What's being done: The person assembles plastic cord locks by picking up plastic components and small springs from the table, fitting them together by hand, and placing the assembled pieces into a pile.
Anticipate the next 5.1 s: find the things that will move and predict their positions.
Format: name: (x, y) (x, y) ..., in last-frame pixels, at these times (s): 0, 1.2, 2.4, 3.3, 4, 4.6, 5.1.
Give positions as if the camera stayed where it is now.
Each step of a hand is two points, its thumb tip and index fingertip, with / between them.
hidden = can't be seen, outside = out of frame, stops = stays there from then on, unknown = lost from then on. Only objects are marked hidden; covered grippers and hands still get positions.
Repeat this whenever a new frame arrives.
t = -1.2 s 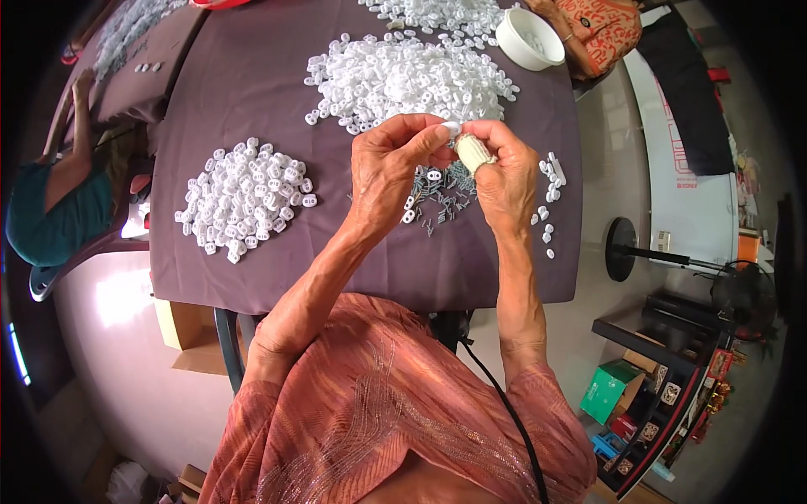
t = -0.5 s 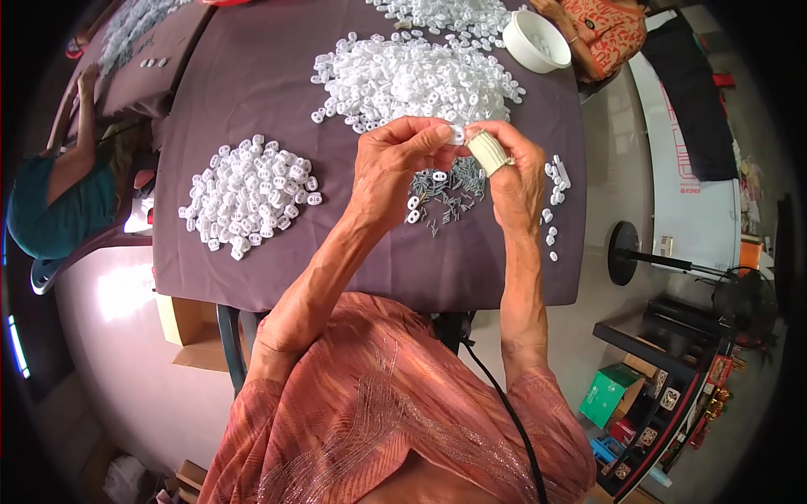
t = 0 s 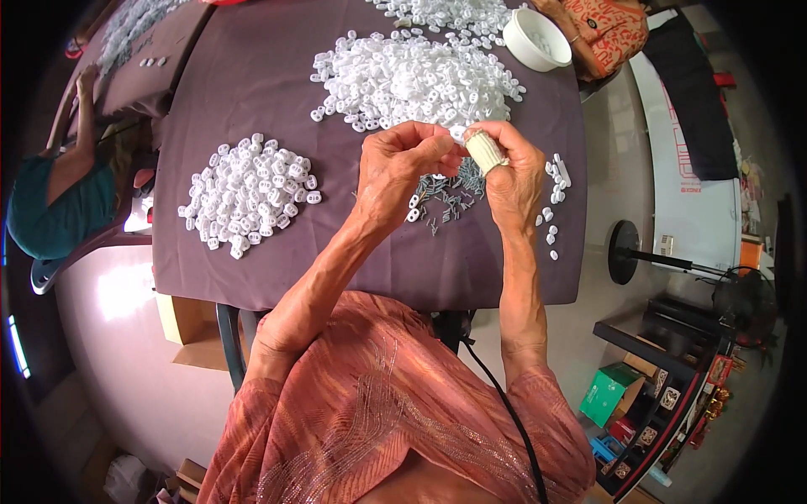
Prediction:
white plastic cord lock: (459, 134) (465, 148) (479, 135) (458, 140) (457, 125) (458, 131) (450, 119)
left hand: (445, 138)/(453, 142) (448, 145)/(452, 152) (456, 161)/(457, 162) (446, 155)/(454, 161) (439, 123)/(447, 129) (451, 133)/(450, 130) (429, 115)/(436, 116)
right hand: (476, 141)/(468, 131) (475, 161)/(461, 134) (492, 149)/(474, 124) (478, 151)/(458, 129) (482, 141)/(471, 130) (476, 141)/(470, 132) (470, 144)/(471, 120)

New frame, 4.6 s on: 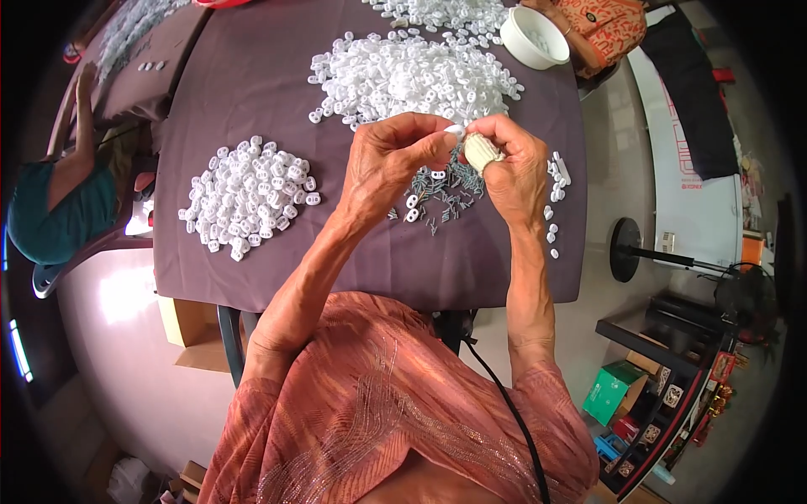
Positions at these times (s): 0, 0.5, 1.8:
left hand: (448, 132)/(447, 129) (425, 114)/(433, 115) (440, 135)/(447, 138)
right hand: (474, 140)/(468, 131) (468, 142)/(468, 119) (451, 151)/(469, 138)

